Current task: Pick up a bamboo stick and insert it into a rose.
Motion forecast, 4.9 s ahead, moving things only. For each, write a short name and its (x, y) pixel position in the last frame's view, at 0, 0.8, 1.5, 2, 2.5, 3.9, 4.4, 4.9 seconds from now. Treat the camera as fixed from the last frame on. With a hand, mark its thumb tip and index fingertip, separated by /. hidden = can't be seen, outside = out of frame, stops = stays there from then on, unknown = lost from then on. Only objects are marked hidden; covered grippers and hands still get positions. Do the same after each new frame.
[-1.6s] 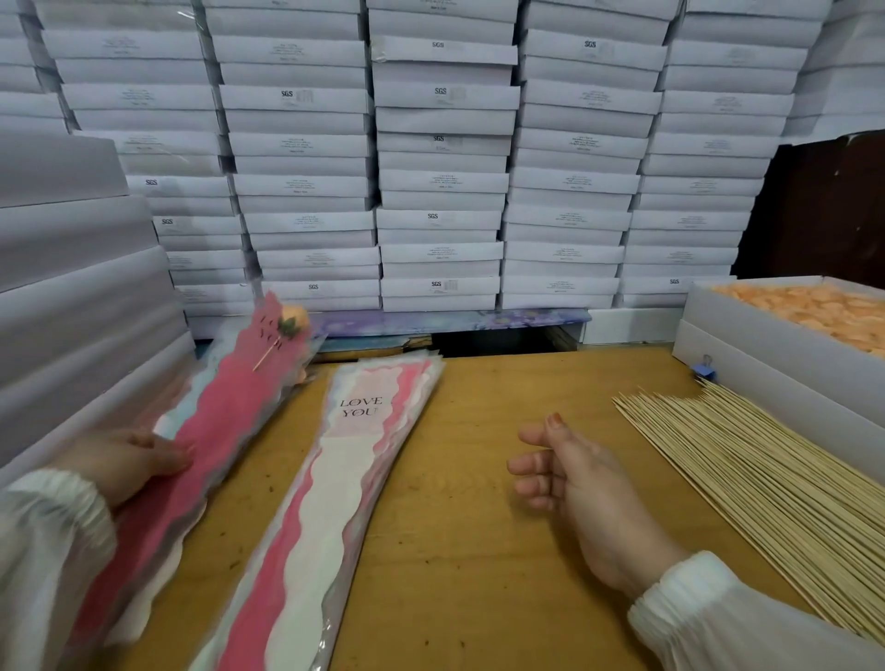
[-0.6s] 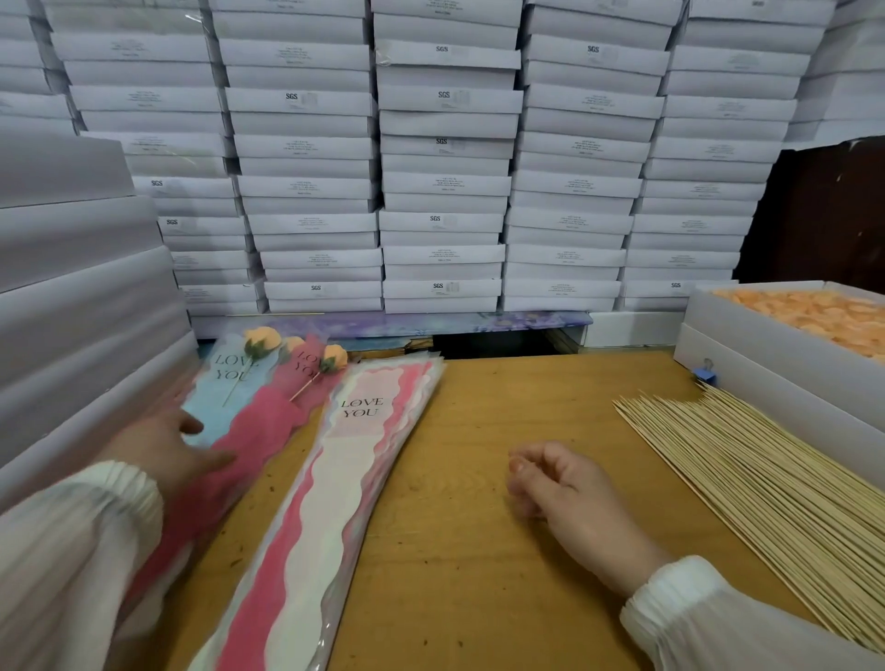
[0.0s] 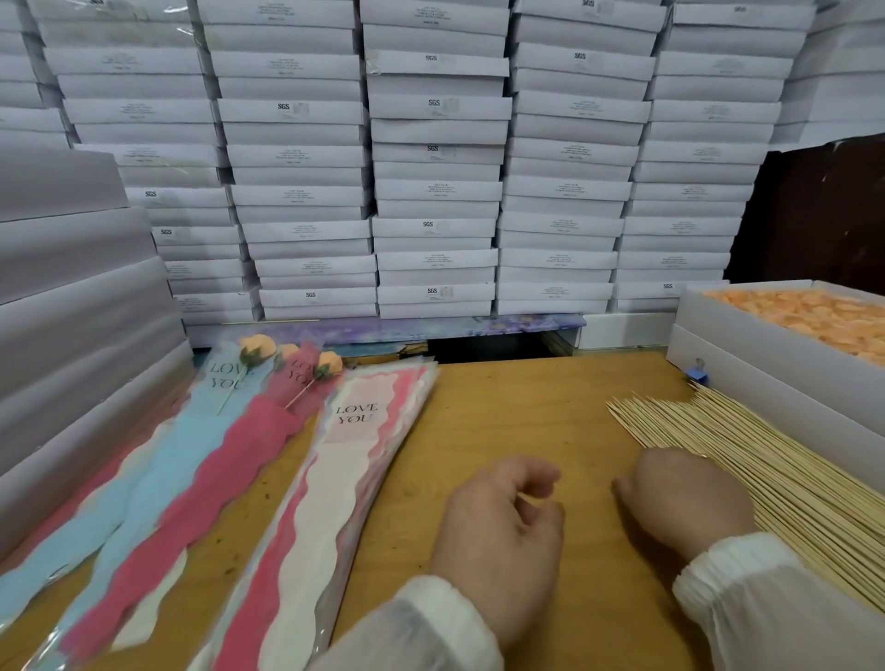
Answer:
bamboo stick: hidden (611, 499) (594, 508) (515, 503) hidden hidden hidden (467, 536)
left hand: (556, 500)/(573, 487) (486, 503)/(497, 499) (483, 492)/(482, 478) (491, 478)/(512, 489) unknown
right hand: (616, 467)/(640, 493) (622, 485)/(593, 491) (571, 490)/(558, 484) (499, 479)/(490, 466) unknown

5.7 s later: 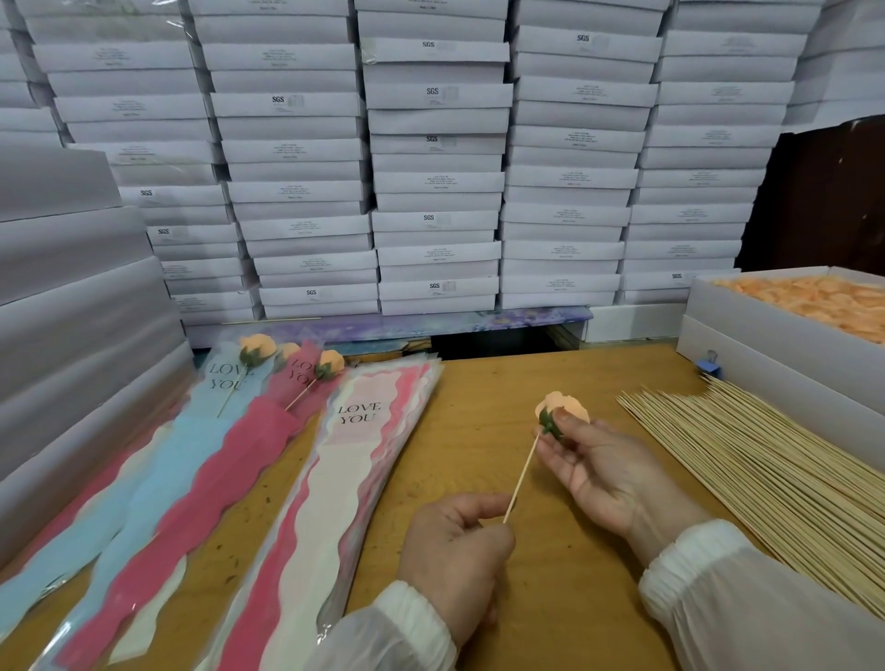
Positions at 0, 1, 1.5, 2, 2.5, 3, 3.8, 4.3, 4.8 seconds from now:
bamboo stick: (498, 542) (500, 547) (501, 545) (507, 548) (485, 558) (485, 557) (482, 563) (498, 547) (487, 529)
peach rose head: (561, 414) (559, 414) (559, 413) (559, 412) (519, 433) (516, 435) (510, 433) (531, 421) (512, 387)
left hand: (507, 544)/(521, 499) (514, 541)/(531, 503) (513, 538)/(528, 501) (509, 536)/(526, 502) (504, 487)/(507, 498) (500, 489)/(504, 501) (497, 488)/(502, 505) (502, 483)/(515, 494) (493, 491)/(510, 505)
right hand: (546, 416)/(549, 413) (545, 418)/(544, 409) (547, 417)/(546, 410) (544, 426)/(544, 409) (503, 455)/(500, 431) (502, 452)/(499, 436) (491, 472)/(495, 426) (510, 458)/(532, 391) (520, 439)/(508, 439)

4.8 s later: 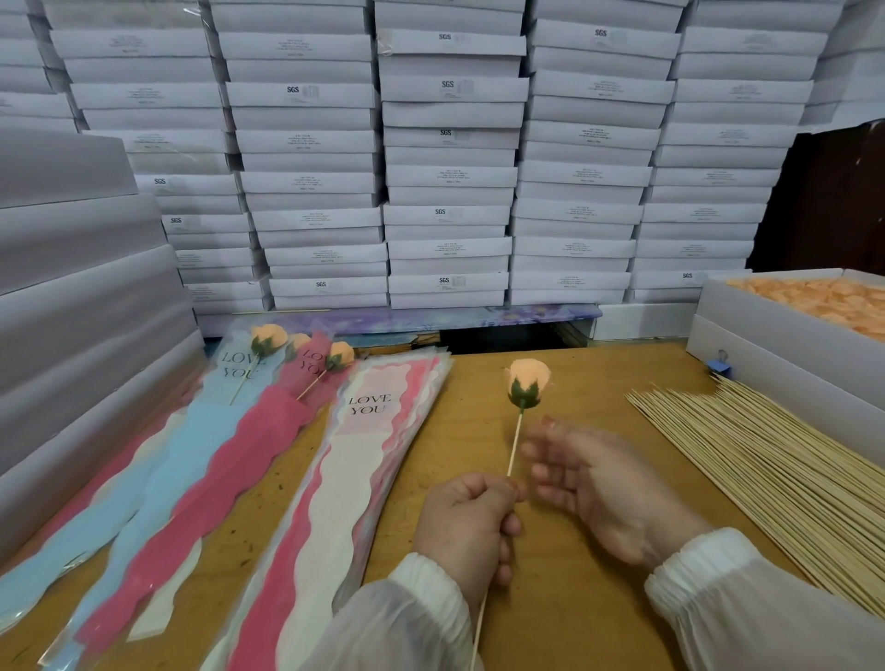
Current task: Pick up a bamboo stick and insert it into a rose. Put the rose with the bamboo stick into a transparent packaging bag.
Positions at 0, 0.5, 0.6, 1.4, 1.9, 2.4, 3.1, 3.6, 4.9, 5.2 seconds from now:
bamboo stick: (499, 520) (524, 513) (532, 513) (553, 503) (548, 505) (546, 506) (541, 507) (543, 507) (581, 499) (567, 501)
peach rose head: (527, 380) (576, 367) (581, 366) (520, 346) (519, 347) (513, 350) (506, 354) (512, 356) (547, 335) (523, 344)
clear and white LOVE YOU sleeve: (337, 513) (337, 513) (337, 513) (337, 513) (376, 417) (386, 405) (390, 420) (372, 427) (565, 592) (548, 591)
left hand: (506, 483)/(523, 497) (522, 499)/(542, 518) (537, 509)/(557, 536) (433, 409)/(417, 426) (371, 461)/(380, 461) (377, 446)/(378, 452) (353, 432)/(358, 443) (360, 407)/(348, 440) (483, 453)/(460, 456) (452, 449)/(462, 445)
right hand: (534, 432)/(521, 432) (542, 426)/(533, 437) (551, 420)/(541, 428) (533, 438)/(514, 443) (528, 443)/(512, 447) (527, 444)/(510, 448) (524, 448)/(504, 452) (525, 447)/(507, 451) (540, 488)/(540, 453) (524, 486)/(530, 464)

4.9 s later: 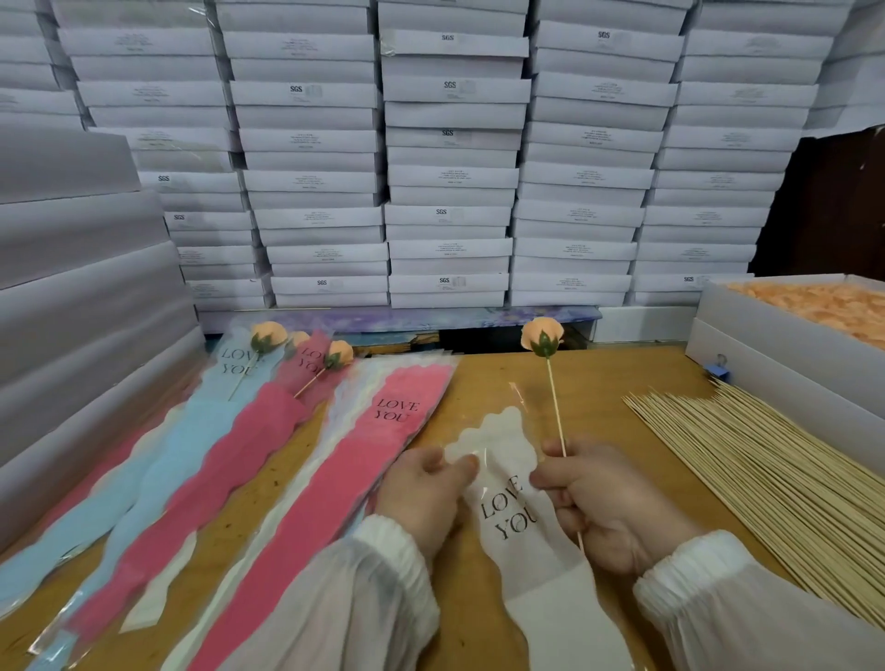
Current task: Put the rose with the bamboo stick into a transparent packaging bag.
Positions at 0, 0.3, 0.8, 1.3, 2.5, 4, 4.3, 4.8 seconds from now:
bamboo stick: (573, 501) (557, 502) (564, 476) (559, 489) (612, 405) (684, 380) (641, 386) (619, 392)
peach rose head: (542, 336) (517, 345) (525, 310) (517, 325) (763, 366) hidden (801, 258) (767, 269)
clear and white LOVE YOU sleeve: (550, 592) (536, 591) (529, 613) (494, 627) (469, 647) (466, 647) (465, 646) (475, 646)
left hand: (476, 453)/(454, 455) (446, 448)/(455, 444) (483, 441)/(483, 455) (494, 472)/(493, 469) (511, 522)/(508, 487) (508, 519)/(501, 480) (508, 519)/(499, 485) (510, 520)/(505, 475)
right hand: (532, 489)/(533, 454) (515, 486)/(521, 464) (507, 457)/(516, 444) (502, 457)/(514, 455) (625, 393)/(612, 385) (714, 359)/(698, 334) (660, 360)/(644, 341) (634, 363)/(620, 344)

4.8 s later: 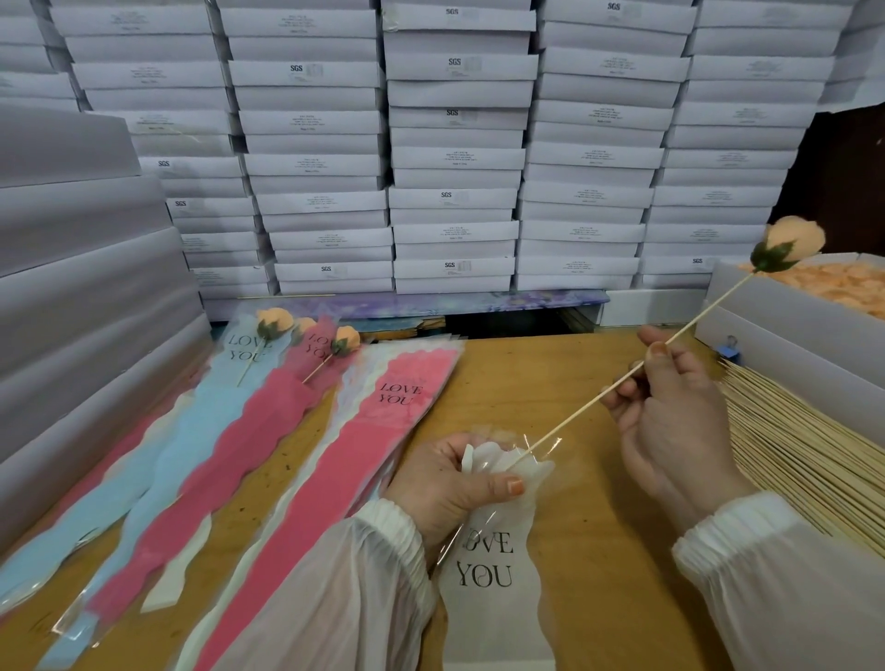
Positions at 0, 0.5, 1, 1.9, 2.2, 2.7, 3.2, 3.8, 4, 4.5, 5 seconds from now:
bamboo stick: (633, 372) (538, 415) (544, 440) (548, 454) (540, 448) (549, 475) (548, 511) (526, 549) (532, 548) (532, 583) (545, 598)
peach rose head: (790, 244) (613, 233) (525, 257) (556, 277) (572, 266) (586, 297) (591, 348) (550, 386) (549, 381) (520, 415) (525, 433)
clear and white LOVE YOU sleeve: (494, 623) (502, 624) (513, 615) (532, 622) (525, 624) (532, 632) (531, 637) (523, 627) (527, 627) (532, 625) (543, 626)
left hand: (525, 500)/(518, 457) (519, 476)/(507, 467) (507, 452)/(515, 456) (548, 489)/(544, 473) (550, 493)/(537, 469) (557, 513)/(541, 494) (564, 518)/(553, 499) (546, 504)/(531, 479) (549, 503)/(541, 490) (537, 491)/(525, 471) (500, 430)/(533, 448)
right hand: (649, 343)/(635, 324) (540, 384)/(523, 373) (527, 400)/(510, 394) (539, 396)/(522, 387) (530, 402)/(517, 394) (556, 382)/(546, 374) (560, 374)/(547, 380) (548, 390)/(527, 407) (554, 384)/(548, 364) (521, 423)/(516, 398) (517, 402)/(523, 424)

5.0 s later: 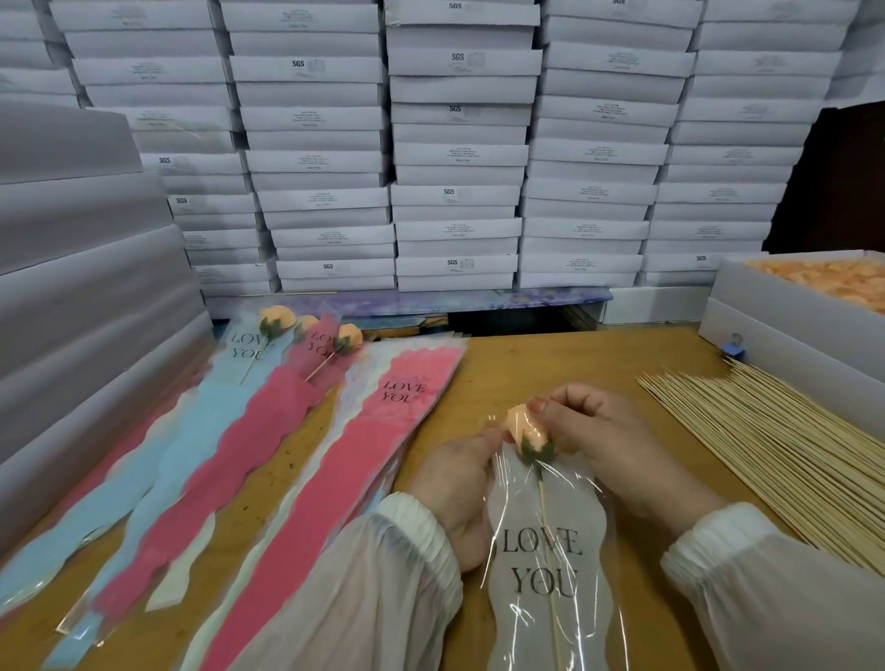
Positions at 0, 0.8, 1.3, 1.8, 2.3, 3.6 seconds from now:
bamboo stick: (552, 598) (526, 606) (552, 584) (536, 587) (550, 574) (533, 450)
peach rose head: (531, 432) (517, 450) (552, 429) (552, 444) (563, 439) (515, 319)
clear and white LOVE YOU sleeve: (550, 625) (523, 616) (547, 595) (526, 594) (539, 579) (539, 493)
left hand: (505, 428)/(539, 447) (479, 407)/(505, 415) (536, 499)/(531, 500) (525, 463)/(545, 455) (558, 451)/(565, 446) (548, 435)/(546, 428)
right hand: (524, 400)/(529, 423) (536, 439)/(534, 425) (560, 382)/(560, 395) (530, 416)/(549, 436) (549, 390)/(557, 399) (520, 434)/(512, 428)

